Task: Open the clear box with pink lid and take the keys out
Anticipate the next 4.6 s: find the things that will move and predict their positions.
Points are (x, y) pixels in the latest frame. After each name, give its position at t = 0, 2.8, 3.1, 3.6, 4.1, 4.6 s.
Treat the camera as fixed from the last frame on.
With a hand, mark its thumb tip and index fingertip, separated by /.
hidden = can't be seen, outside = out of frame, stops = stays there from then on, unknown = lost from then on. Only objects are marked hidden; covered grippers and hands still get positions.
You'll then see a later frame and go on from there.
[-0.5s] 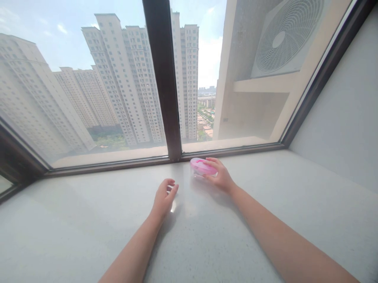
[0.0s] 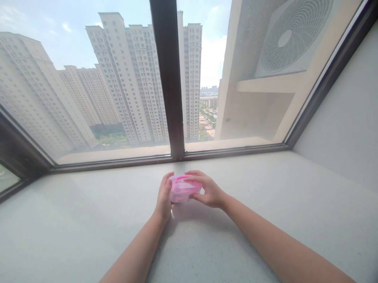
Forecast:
bunch of keys: hidden (186, 193) (186, 194) (186, 194) (190, 196) (193, 196)
right hand: (190, 198)/(184, 180) (194, 187)/(193, 176) (194, 186)/(194, 177) (196, 186)/(193, 180) (199, 178)/(195, 176) (200, 176)/(200, 165)

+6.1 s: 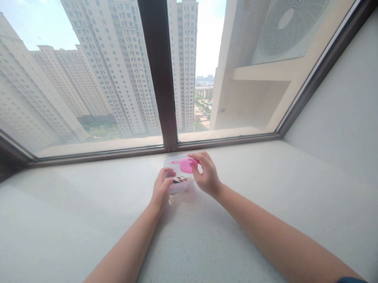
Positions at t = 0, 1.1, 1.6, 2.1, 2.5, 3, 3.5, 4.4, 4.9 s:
clear plastic box with hinged lid and pink handle: (180, 178) (144, 168) (126, 165) (131, 172) (135, 169) (135, 164) (130, 165) (137, 164) (137, 162)
pink oval tray: (188, 166) (155, 204) stops
bunch of keys: (180, 180) (144, 173) (119, 171) (129, 183) (134, 177) (145, 177) stops
left hand: (172, 178)/(174, 171) (130, 166)/(136, 165) (117, 158)/(119, 158) (126, 161)/(128, 164) (133, 161)/(134, 165) (126, 157)/(127, 163) (117, 158)/(118, 161) (132, 159)/(134, 157) (127, 158)/(132, 155)
right hand: (194, 165)/(189, 157) (175, 202)/(168, 190) (179, 192)/(174, 187) (179, 193)/(174, 182) stops

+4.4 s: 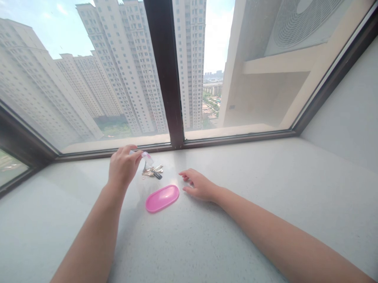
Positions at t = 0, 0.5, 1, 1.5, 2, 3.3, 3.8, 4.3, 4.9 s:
clear plastic box with hinged lid and pink handle: (145, 160) (146, 158) (140, 159) (133, 157) (165, 153) stops
pink oval tray: (162, 199) (162, 199) (162, 199) (162, 199) (162, 199) (137, 188) (139, 195) stops
left hand: (141, 155)/(143, 154) (137, 154)/(141, 152) (130, 154)/(134, 152) (123, 152)/(124, 151) (157, 147)/(159, 147) (142, 205)/(144, 190) (152, 174)/(150, 166) (155, 175)/(156, 174) (145, 174)/(145, 169)
right hand: (185, 190)/(179, 176) (185, 190)/(179, 176) (185, 189)/(180, 176) (185, 189)/(180, 176) (184, 188)/(179, 176) (185, 186)/(180, 178) (194, 183)/(190, 179) (194, 181)/(191, 180) (195, 181)/(193, 181)

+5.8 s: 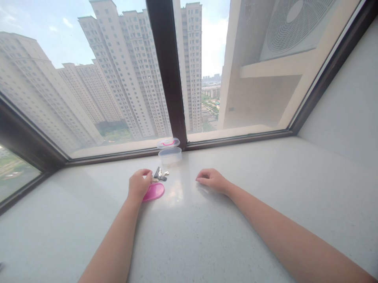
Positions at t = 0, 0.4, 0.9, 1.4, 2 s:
left hand: (152, 173)/(153, 174) (179, 176)/(175, 184) (188, 180)/(180, 187) (190, 179)/(183, 191) (189, 179)/(181, 191)
right hand: (199, 180)/(198, 182) (199, 177)/(199, 179) (200, 175)/(211, 175) (203, 169)/(214, 177) (198, 175)/(212, 179)

